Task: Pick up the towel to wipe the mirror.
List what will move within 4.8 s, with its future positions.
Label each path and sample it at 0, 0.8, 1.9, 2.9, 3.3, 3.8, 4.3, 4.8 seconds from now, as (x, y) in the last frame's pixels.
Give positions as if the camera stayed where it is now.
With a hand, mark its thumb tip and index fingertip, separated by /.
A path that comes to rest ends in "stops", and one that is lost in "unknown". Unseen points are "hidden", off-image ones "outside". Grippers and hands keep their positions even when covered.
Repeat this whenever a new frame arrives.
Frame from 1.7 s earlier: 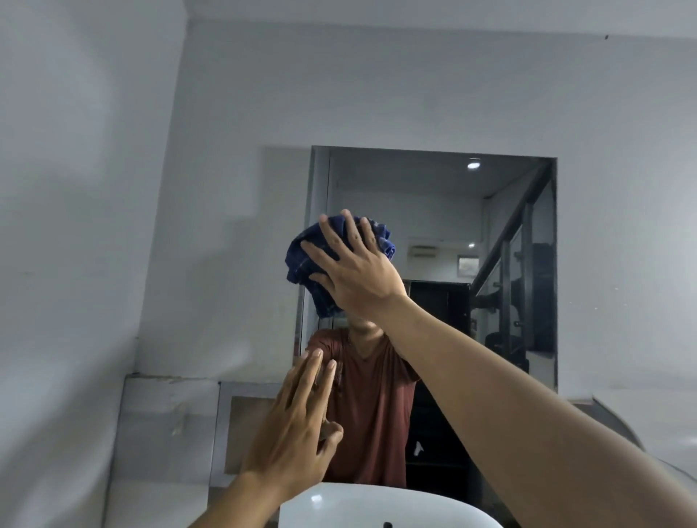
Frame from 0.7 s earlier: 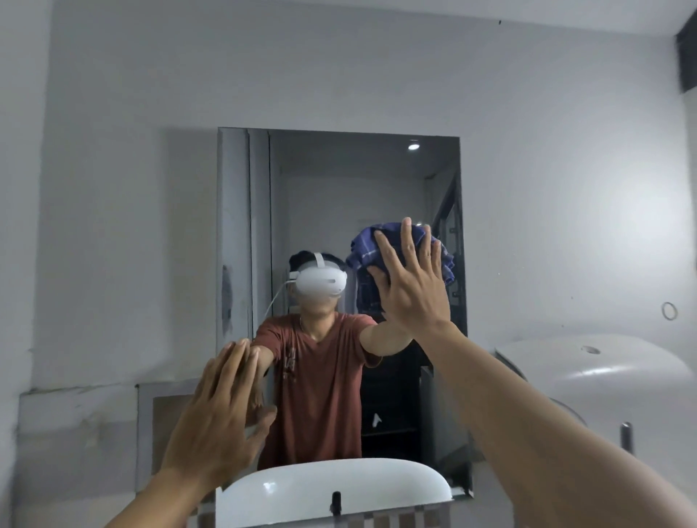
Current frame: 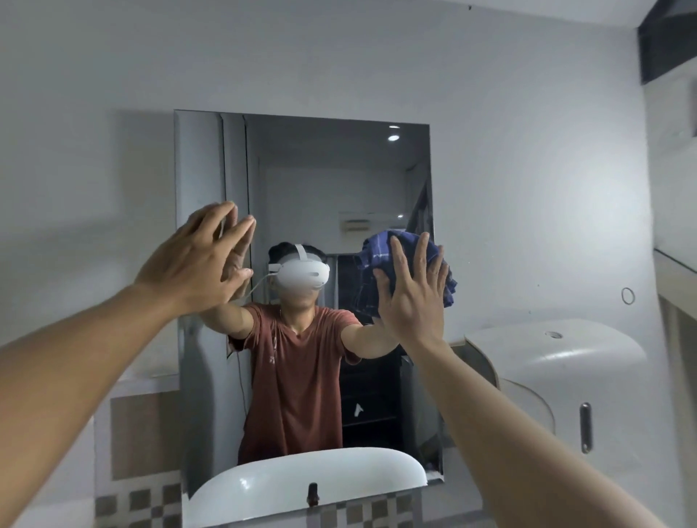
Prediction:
blue plaid towel: (406, 272) (284, 321) (258, 378) (398, 346) (402, 397) (331, 387) (221, 420) (285, 442)
left hand: (249, 274)/(244, 214) (240, 253)/(245, 203) (235, 300)/(235, 248) (248, 323)/(245, 267) (244, 319)/(243, 269) (242, 315)/(243, 269) (229, 315)/(241, 272) (227, 354)/(230, 301)
right hand: (381, 268)/(396, 241) (251, 326)/(263, 291) (235, 400)/(229, 359) (374, 345)/(386, 311) (382, 401)/(393, 364) (303, 395)/(311, 359) (205, 437)/(185, 405) (274, 457)/(255, 423)

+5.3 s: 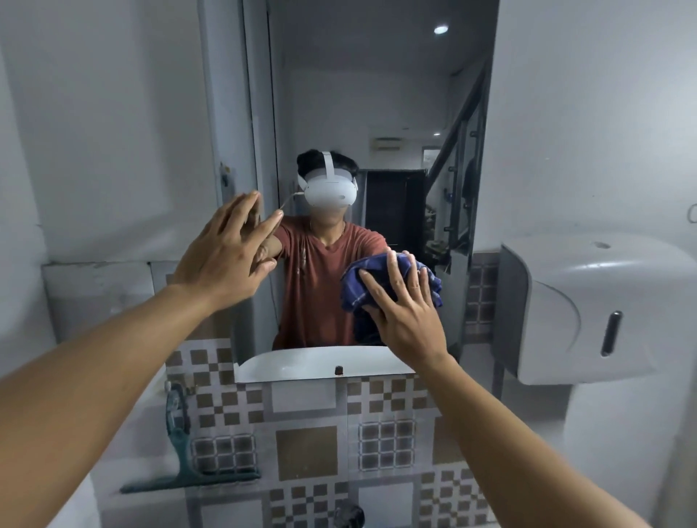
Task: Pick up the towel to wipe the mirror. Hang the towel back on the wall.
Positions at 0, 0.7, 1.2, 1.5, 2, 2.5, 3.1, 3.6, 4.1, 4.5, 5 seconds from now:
blue plaid towel: (390, 291) (422, 348) (396, 356) (351, 351) (280, 365) (254, 403) (272, 382) (235, 350) (166, 323) (117, 316) (122, 302)
left hand: (270, 266)/(274, 210) (270, 265)/(273, 211) (270, 268)/(267, 218) (269, 267)/(268, 218) (265, 264)/(260, 215) (263, 265)/(261, 216) (234, 306)/(249, 292) (211, 310)/(197, 325) (154, 282)/(137, 259) (89, 274)/(80, 262) (85, 261)/(100, 255)
right hand: (370, 301)/(370, 269) (405, 353)/(417, 319) (374, 366)/(385, 328) (329, 363)/(329, 330) (274, 383)/(249, 357) (243, 419)/(225, 415) (271, 348)/(263, 344) (285, 312)/(248, 311) (203, 275)/(200, 259) (157, 268)/(133, 259) (148, 273)/(135, 257)

